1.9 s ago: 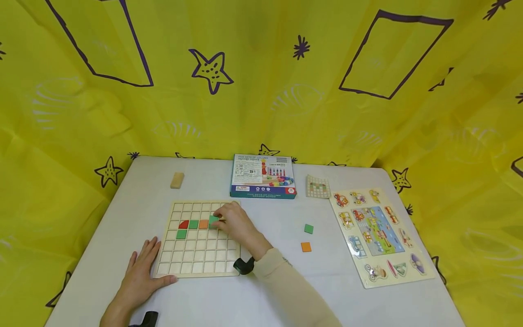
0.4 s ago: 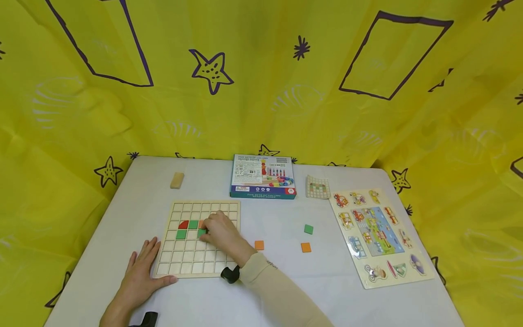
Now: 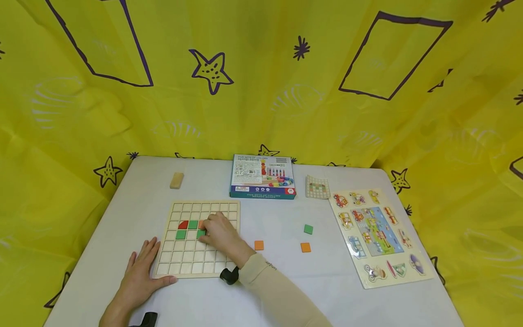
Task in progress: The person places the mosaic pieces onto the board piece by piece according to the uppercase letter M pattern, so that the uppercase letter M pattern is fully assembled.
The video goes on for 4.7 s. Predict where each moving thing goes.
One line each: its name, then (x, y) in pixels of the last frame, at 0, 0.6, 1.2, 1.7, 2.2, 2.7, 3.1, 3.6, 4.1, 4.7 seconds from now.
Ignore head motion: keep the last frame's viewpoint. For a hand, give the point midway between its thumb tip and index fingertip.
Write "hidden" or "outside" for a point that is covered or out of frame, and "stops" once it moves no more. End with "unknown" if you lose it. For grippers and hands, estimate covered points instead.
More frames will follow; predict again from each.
right hand: (203, 236) (203, 236) (213, 232) (243, 226) (277, 224) (300, 225) (308, 227) (310, 230) (311, 229) (305, 227)

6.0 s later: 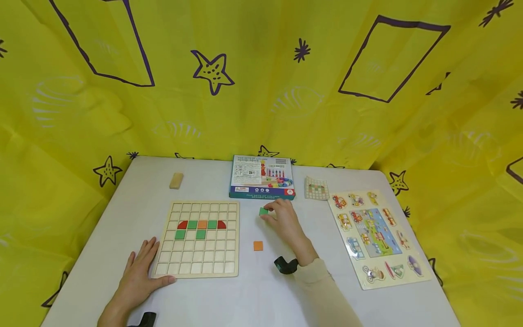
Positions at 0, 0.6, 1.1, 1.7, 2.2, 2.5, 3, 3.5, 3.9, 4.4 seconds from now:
green square mosaic tile: (264, 212) (245, 213) (231, 218) (225, 225) (223, 229) (222, 232) stops
right hand: (266, 214) (246, 215) (233, 220) (227, 227) (225, 231) (225, 233) (224, 235) (223, 236) (224, 235) (237, 228)

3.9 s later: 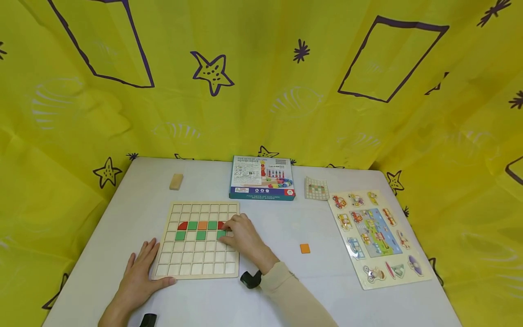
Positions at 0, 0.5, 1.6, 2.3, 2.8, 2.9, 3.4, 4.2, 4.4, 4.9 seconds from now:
orange square mosaic tile: (258, 247) (258, 247) (258, 247) (258, 246) (258, 245) (258, 245) (260, 242) (255, 229) (248, 225) (230, 222)
right hand: (225, 235) (237, 228) (262, 240) (260, 247) (261, 248) (261, 248) (263, 244) (257, 231) (250, 227) (231, 225)

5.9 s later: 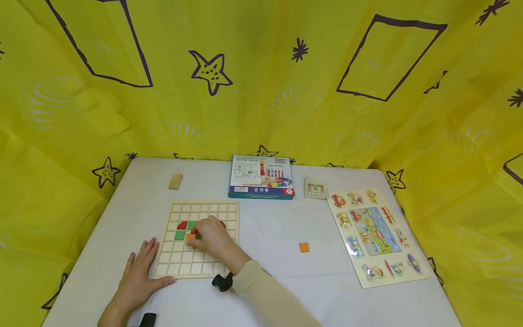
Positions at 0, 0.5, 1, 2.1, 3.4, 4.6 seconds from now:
orange square mosaic tile: (190, 237) (183, 243) (178, 246) stops
right hand: (192, 240) (184, 247) (180, 250) (185, 243) (261, 227) (304, 247)

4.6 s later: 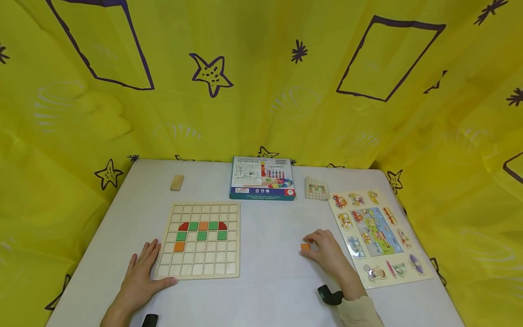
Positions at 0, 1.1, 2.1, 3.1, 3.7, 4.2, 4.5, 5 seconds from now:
orange square mosaic tile: (306, 247) (298, 240) (259, 217) (228, 233) (222, 241) (222, 243) (221, 244) hidden
right hand: (305, 247) (300, 243) (260, 220) (228, 235) (224, 244) stops

